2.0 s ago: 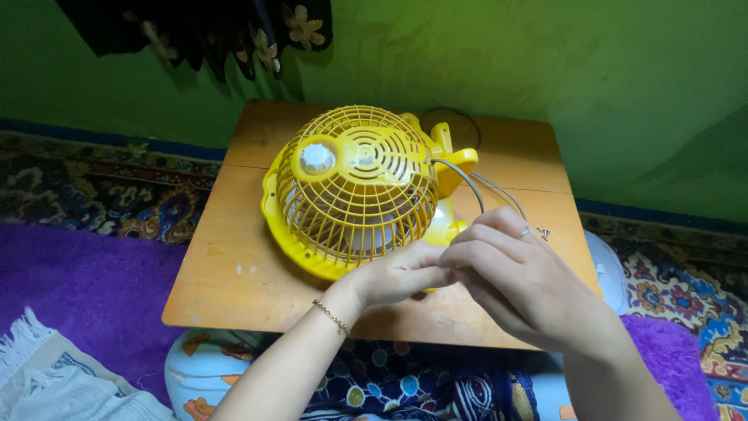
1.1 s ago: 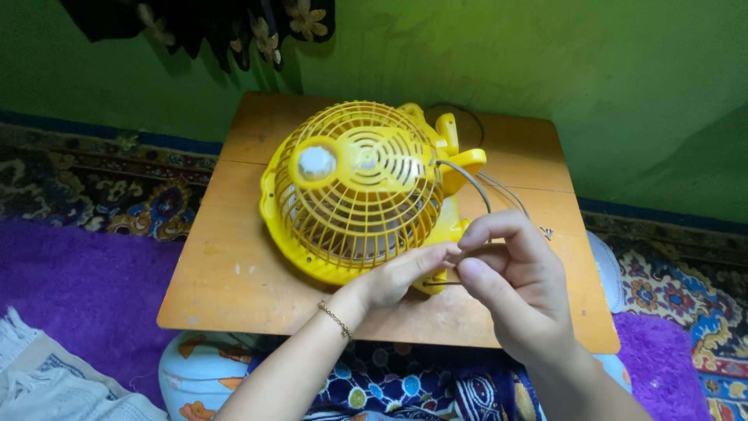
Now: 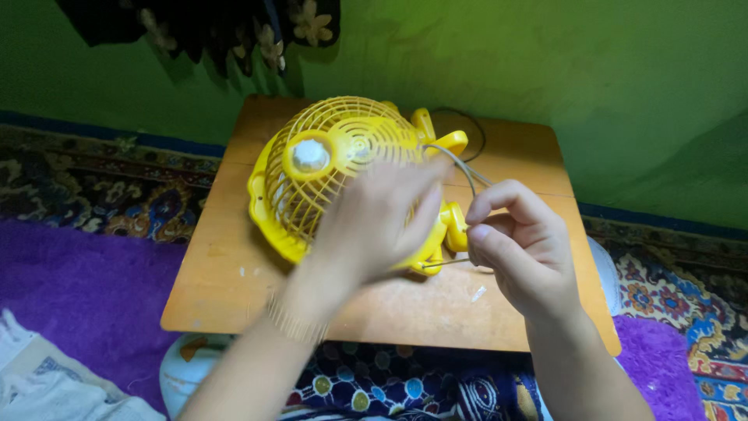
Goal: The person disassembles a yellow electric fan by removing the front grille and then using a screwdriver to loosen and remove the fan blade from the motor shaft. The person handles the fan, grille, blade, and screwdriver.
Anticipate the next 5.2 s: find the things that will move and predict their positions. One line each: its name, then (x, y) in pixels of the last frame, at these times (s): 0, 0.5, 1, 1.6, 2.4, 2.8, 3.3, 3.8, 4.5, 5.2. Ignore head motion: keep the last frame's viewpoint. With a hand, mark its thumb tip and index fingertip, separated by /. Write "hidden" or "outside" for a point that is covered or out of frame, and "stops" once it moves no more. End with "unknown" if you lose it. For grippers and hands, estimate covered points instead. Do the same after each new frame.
yellow-handled screwdriver: (458, 261) (461, 264) (451, 254) (438, 267) (455, 255) (457, 245) (467, 244) (467, 242) (460, 253) (473, 261)
left hand: (428, 204)/(434, 179) (415, 161)/(408, 131) (414, 157)/(407, 126) stops
right hand: (481, 235)/(479, 219) (503, 287)/(506, 285) (461, 229)/(488, 231) (465, 297)/(476, 272) (472, 254)/(490, 237) (477, 249)/(473, 237) (484, 251)/(487, 232) (482, 243)/(475, 222) (496, 252)/(479, 252) (506, 269)/(492, 262)

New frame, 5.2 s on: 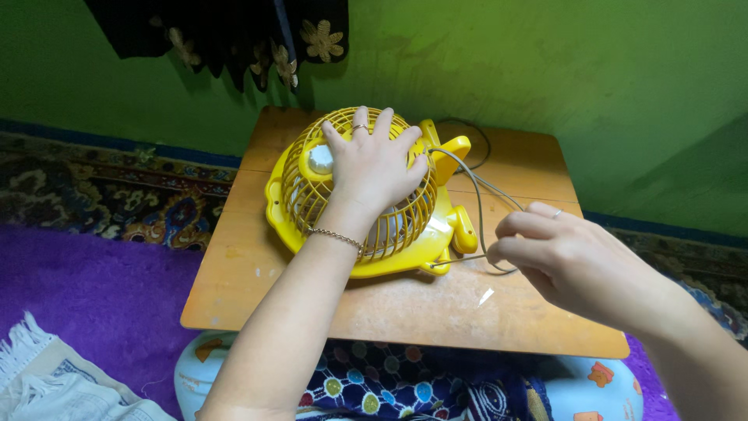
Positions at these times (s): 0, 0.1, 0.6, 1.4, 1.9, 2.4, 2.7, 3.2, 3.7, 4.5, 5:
yellow fan body with rear cage and blade: (360, 195) (361, 195) (362, 195) (369, 187) (366, 186) (367, 187) (367, 186) (368, 185) (371, 187) (373, 185) (393, 183)
yellow-handled screwdriver: (479, 257) (483, 257) (498, 260) (503, 259) (508, 261) (508, 262) (509, 262) (509, 262) (511, 261) (536, 262) (640, 274)
left hand: (418, 160)/(412, 134) (419, 158)/(413, 132) (421, 158)/(416, 132) (429, 262)/(427, 263) (425, 258)/(423, 258) (429, 262)/(431, 258) (437, 256)/(431, 254) (429, 253)/(427, 255) (434, 266)/(444, 253) (433, 256)/(432, 250) (571, 249)/(568, 248)
right hand: (511, 265)/(497, 258) (527, 266)/(504, 257) (502, 276)/(493, 266) (498, 274)/(489, 266) (502, 275)/(492, 266) (504, 275)/(494, 268) (504, 275)/(493, 267) (504, 276)/(494, 266) (505, 275)/(495, 266) (530, 277)/(522, 266) (628, 279)/(623, 271)

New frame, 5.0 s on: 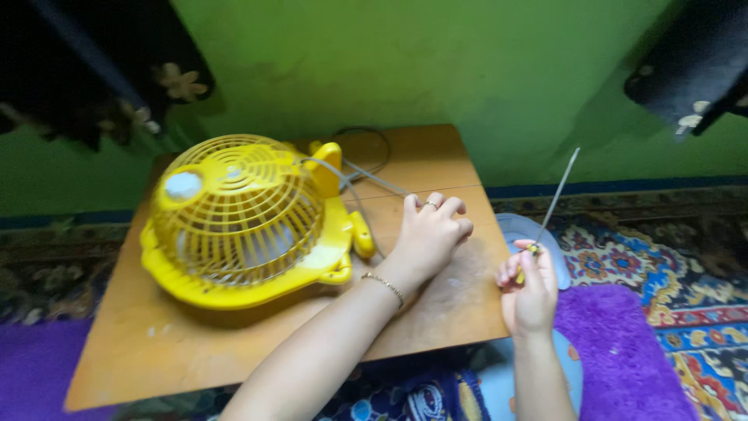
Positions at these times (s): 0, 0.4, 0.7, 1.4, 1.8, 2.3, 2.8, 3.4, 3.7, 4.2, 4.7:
yellow fan body with rear cage and blade: (243, 222) (243, 222) (243, 222) (243, 222) (243, 222) (235, 224) (223, 225) stops
yellow-handled screwdriver: (535, 246) (531, 240) (529, 240) (524, 255) (389, 286) (289, 267) (213, 245) (94, 265) (42, 269) (83, 257) (238, 227)
left hand: (464, 237)/(462, 237) (463, 230)/(466, 233) (459, 233)/(463, 234) (277, 298)/(281, 286) (210, 295)/(183, 272) (220, 286)/(202, 267) (216, 288)/(197, 263) stops
right hand: (526, 253)/(522, 246) (521, 251)/(513, 245) (520, 252)/(512, 245) (521, 266)/(517, 263) (416, 298)/(409, 279) (336, 272)/(334, 250) (267, 241)/(268, 231) (182, 252)/(193, 241) (180, 248)/(153, 262) (175, 247)/(181, 221) (302, 232)/(286, 221)

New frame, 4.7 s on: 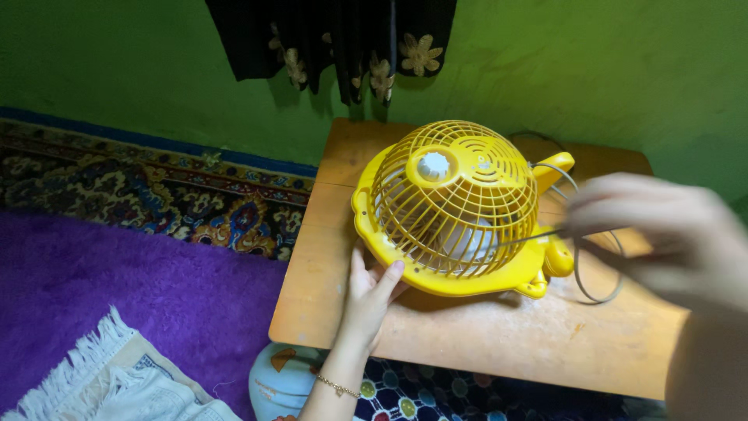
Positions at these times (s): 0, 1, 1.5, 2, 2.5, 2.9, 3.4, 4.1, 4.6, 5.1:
yellow fan body with rear cage and blade: (453, 210) (453, 211) (442, 205) (412, 157) (556, 211) (566, 218) (592, 223) (599, 163) (577, 147) (538, 154)
yellow and blue cartoon front grille: hidden hidden hidden hidden (531, 203) (542, 210) (538, 200) (504, 125) (472, 100) (479, 97)
yellow-handled screwdriver: (555, 233) (578, 190) (581, 192) (600, 193) stops
left hand: (398, 264)/(373, 232) (384, 243)/(387, 228) (370, 242)/(374, 217) (366, 243)/(303, 195) (529, 311)/(566, 275) (516, 315)/(558, 284) (509, 295)/(515, 244) (475, 211)/(456, 150) (462, 181)/(434, 106) (479, 138)/(470, 65)
right hand: (588, 251)/(581, 235) (582, 197)/(587, 186) (588, 194)/(593, 186) (504, 255)/(481, 238) (488, 281)/(458, 251) (484, 280)/(452, 259) (541, 330)/(539, 321) (651, 270)/(644, 261) (650, 272)/(646, 262) (632, 249)/(631, 240)

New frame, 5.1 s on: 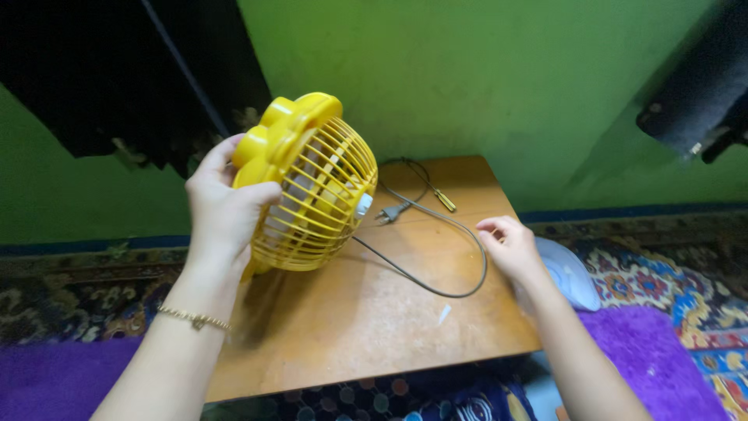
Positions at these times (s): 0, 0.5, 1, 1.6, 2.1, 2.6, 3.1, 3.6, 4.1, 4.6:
yellow fan body with rear cage and blade: (311, 191) (300, 179) (309, 192) (306, 213) (311, 211) (316, 206) (307, 185) (311, 199) (303, 195) (300, 198)
yellow and blue cartoon front grille: (269, 158) (248, 160) (256, 196) (292, 231) (303, 223) (305, 227) (305, 250) (333, 318) (377, 310) (547, 73)
left hand: (278, 188)/(256, 137) (262, 159)/(233, 119) (264, 207)/(240, 172) (235, 187)/(237, 174) (254, 128)/(264, 136) (246, 122)/(277, 140) (255, 130)/(271, 142) (250, 125)/(263, 132) (224, 120)/(237, 128) (226, 126)/(234, 126)
right hand: (484, 235)/(482, 228) (345, 221)/(347, 183) (318, 178)/(315, 149) (286, 170)/(302, 115) (301, 149)/(296, 115) (300, 181)/(288, 146) (332, 257)/(323, 232) (366, 325)/(364, 334) (417, 305)/(438, 282) (605, 59)/outside

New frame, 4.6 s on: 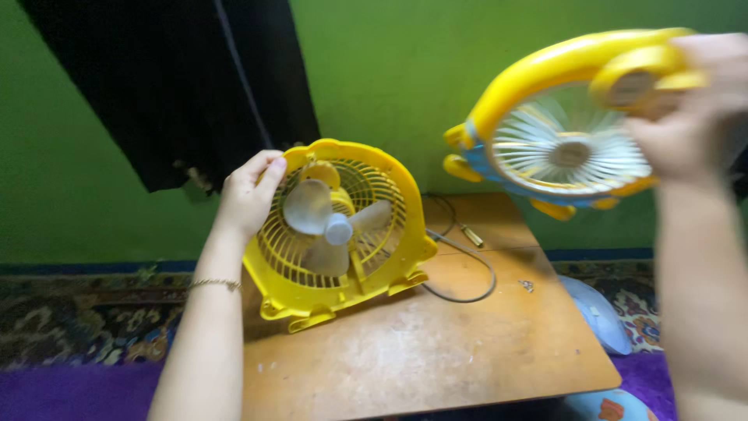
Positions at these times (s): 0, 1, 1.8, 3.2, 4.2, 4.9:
yellow and blue cartoon front grille: (573, 126) (482, 155) (528, 142) (468, 183) stops
yellow-handled screwdriver: (470, 234) (470, 234) hidden (421, 356) (425, 346) (471, 336)
grey power cord with plug: (462, 255) (462, 255) (475, 279) (413, 290) (404, 291) (420, 311)
left hand: (281, 161)/(287, 162) (385, 195)/(386, 177) (467, 245)/(463, 233) (391, 354)/(390, 347) (393, 347)/(396, 334) (342, 334)/(320, 312)
right hand: (628, 116)/(670, 49) (496, 127)/(501, 86) (574, 113)/(597, 73) (473, 137)/(469, 109) (441, 347)/(435, 327) (471, 345)/(466, 328)

